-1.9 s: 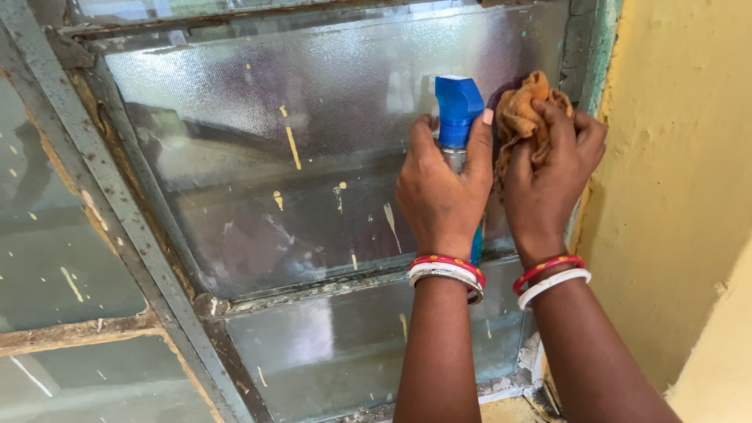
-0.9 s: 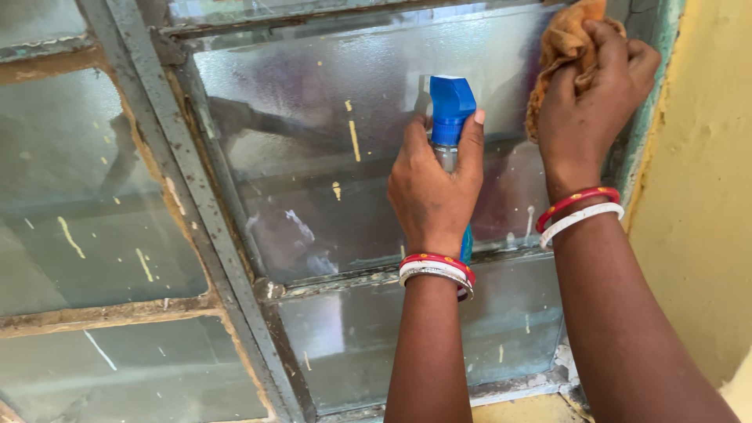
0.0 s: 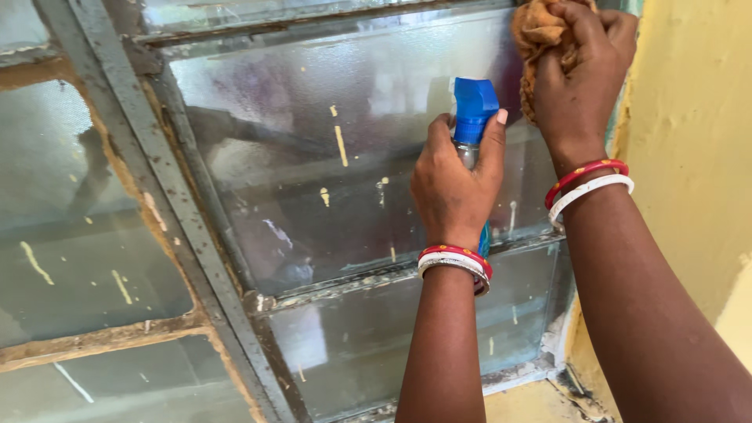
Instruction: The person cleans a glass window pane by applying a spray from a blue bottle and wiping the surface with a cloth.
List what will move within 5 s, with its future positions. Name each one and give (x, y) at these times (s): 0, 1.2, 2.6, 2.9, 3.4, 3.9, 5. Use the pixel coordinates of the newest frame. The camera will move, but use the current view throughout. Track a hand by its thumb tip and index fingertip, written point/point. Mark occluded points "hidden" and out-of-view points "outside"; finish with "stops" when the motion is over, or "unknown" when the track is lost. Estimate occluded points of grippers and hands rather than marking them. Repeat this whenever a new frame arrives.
blue spray bottle: (469, 160) (476, 164) (304, 187) (277, 196) (242, 204) (245, 206) (266, 191)
orange cloth: (544, 35) (538, 112) (420, 96) (376, 132) (347, 124) (336, 87) (391, 58)
left hand: (504, 115)/(454, 118) (506, 124)/(462, 139) (324, 137)/(294, 153) (296, 147)/(271, 166) (255, 154)/(237, 164) (255, 157)/(244, 169) (275, 140)/(267, 156)
right hand: (559, 58)/(557, 18) (535, 144)/(549, 107) (426, 131)/(427, 89) (381, 160)/(384, 119) (354, 154)/(352, 114) (350, 116)/(341, 71) (406, 93)/(399, 46)

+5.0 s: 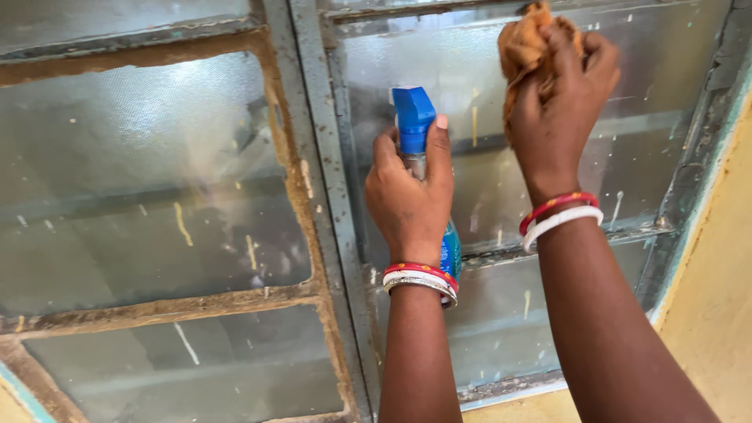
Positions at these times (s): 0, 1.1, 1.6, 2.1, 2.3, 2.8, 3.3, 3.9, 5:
blue spray bottle: (417, 172) (588, 156) (595, 160) (593, 161) (587, 163) (538, 167) (497, 171) (440, 179) (431, 184)
orange cloth: (532, 49) (685, 98) (678, 70) (663, 134) (657, 132) (627, 128) (594, 129) (547, 129) (483, 141)
left hand: (442, 122)/(414, 139) (630, 114)/(565, 118) (636, 120)/(573, 125) (632, 123)/(573, 129) (624, 123)/(571, 130) (570, 125)/(520, 128) (528, 126)/(487, 130) (468, 135)/(435, 140) (457, 144)/(428, 147)
right hand: (540, 84)/(546, 37) (685, 126)/(708, 86) (677, 107)/(697, 64) (654, 163)/(680, 130) (648, 158)/(676, 120) (623, 155)/(641, 121) (591, 162)/(617, 122) (543, 159)/(555, 131) (476, 170)/(486, 144)

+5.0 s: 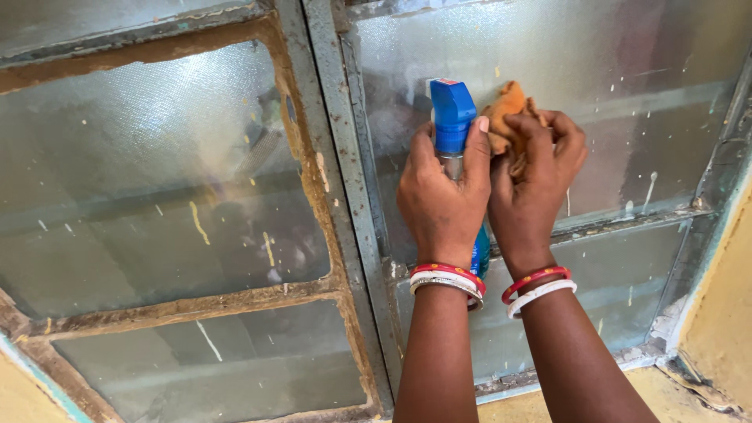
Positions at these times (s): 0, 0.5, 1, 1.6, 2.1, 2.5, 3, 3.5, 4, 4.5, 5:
blue spray bottle: (452, 170) (473, 166) (537, 160) (606, 147) (611, 148) (613, 145) (609, 148) (606, 150) (608, 148) (615, 146) (650, 128)
orange cloth: (509, 120) (560, 117) (623, 120) (675, 128) (695, 141) (690, 144) (641, 138) (708, 55) (641, 63) (653, 88) (735, 48)
left hand: (482, 123)/(448, 129) (508, 121)/(465, 130) (578, 116)/(526, 122) (658, 102)/(586, 108) (663, 104)/(594, 108) (669, 104)/(592, 110) (656, 104)/(593, 111) (652, 101)/(592, 108) (654, 101)/(580, 104) (665, 97)/(592, 102) (708, 79)/(631, 87)
right hand: (500, 153)/(513, 122) (558, 147)/(571, 116) (623, 146)/(640, 119) (673, 155)/(694, 128) (700, 159)/(715, 137) (688, 169)/(709, 145) (625, 160)/(644, 133) (710, 90)/(726, 54) (637, 101)/(658, 63) (638, 121)/(654, 101) (728, 78)/(748, 49)

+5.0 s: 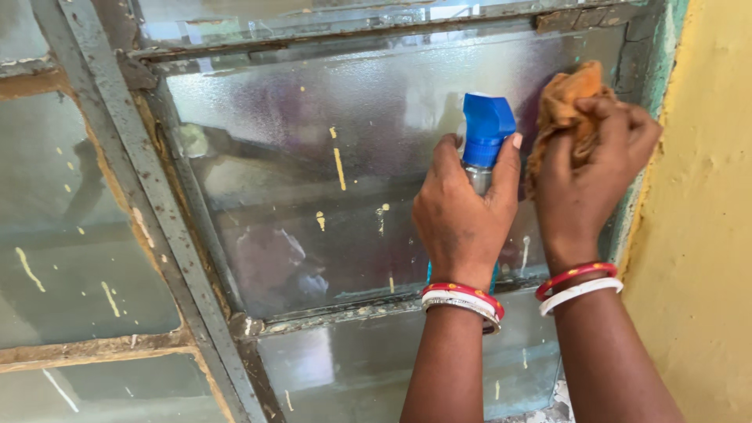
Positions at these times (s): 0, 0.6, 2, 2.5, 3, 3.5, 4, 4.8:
blue spray bottle: (477, 182) (506, 165) (433, 174) (400, 179) (328, 182) (304, 195) (276, 205) (243, 204)
orange cloth: (569, 107) (582, 57) (544, 108) (474, 110) (404, 121) (388, 120) (355, 143) (298, 119)
left hand: (517, 138)/(463, 139) (549, 122)/(483, 119) (466, 131)/(419, 150) (436, 134)/(389, 156) (354, 137)/(317, 155) (334, 155)/(310, 160) (297, 173)/(269, 174) (261, 163)/(234, 168)
right hand: (568, 135)/(578, 110) (588, 94)/(599, 64) (545, 133)/(561, 106) (471, 149)/(473, 116) (405, 161)/(398, 123) (390, 160)/(386, 125) (359, 180)/(354, 147) (308, 160)/(294, 132)

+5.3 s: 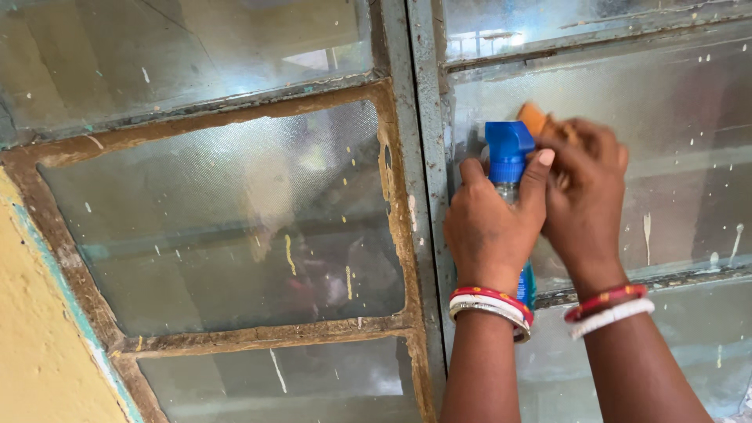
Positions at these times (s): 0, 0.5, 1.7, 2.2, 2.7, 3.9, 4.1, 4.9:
blue spray bottle: (506, 199) (489, 192) (492, 192) (538, 201) (614, 197) (680, 193) (705, 188) (717, 186)
orange cloth: (539, 132) (515, 124) (545, 141) (592, 162) (674, 156) (735, 188) outside outside
left hand: (550, 157)/(491, 178) (523, 137)/(472, 167) (532, 140)/(476, 170) (576, 157)/(523, 173) (657, 156)/(598, 169) (719, 153)/(648, 158) (751, 150)/(677, 152) outside/(686, 151)
right hand: (537, 162)/(538, 142) (499, 150)/(499, 131) (542, 168)/(540, 139) (593, 192)/(593, 159) (676, 178)/(686, 148) (732, 211)/(747, 182) (744, 192)/outside (746, 206)/outside

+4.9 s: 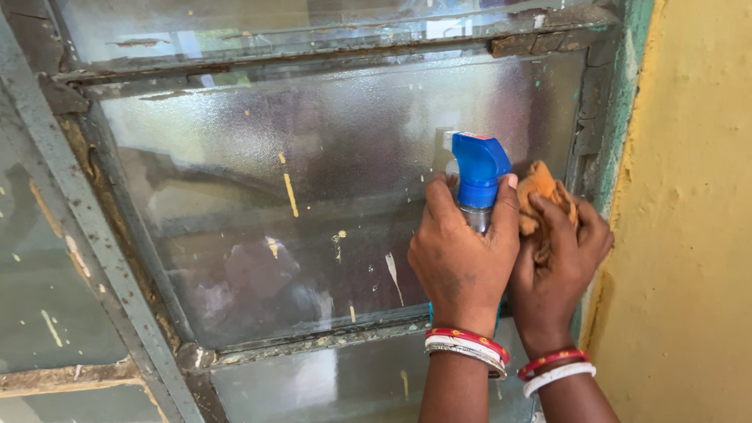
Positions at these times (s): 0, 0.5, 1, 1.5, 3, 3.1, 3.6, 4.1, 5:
blue spray bottle: (476, 221) (431, 224) (355, 243) (293, 248) (174, 271) (177, 277) (141, 297) (183, 301) (337, 259)
orange cloth: (541, 202) (504, 183) (449, 201) (376, 195) (251, 212) (251, 207) (269, 221) (284, 234) (414, 196)
left hand: (514, 178)/(451, 176) (462, 179)/(409, 183) (381, 194)/(334, 200) (318, 196)/(271, 190) (192, 217)/(169, 224) (194, 226)/(181, 236) (158, 242)/(147, 252) (200, 248)/(190, 258) (365, 211)/(342, 220)
right hand: (533, 236)/(538, 200) (501, 215)/(508, 175) (447, 229)/(451, 193) (378, 232)/(370, 194) (253, 245)/(234, 210) (241, 235)/(235, 211) (214, 281)/(211, 264) (299, 268)/(270, 234) (414, 228)/(403, 195)

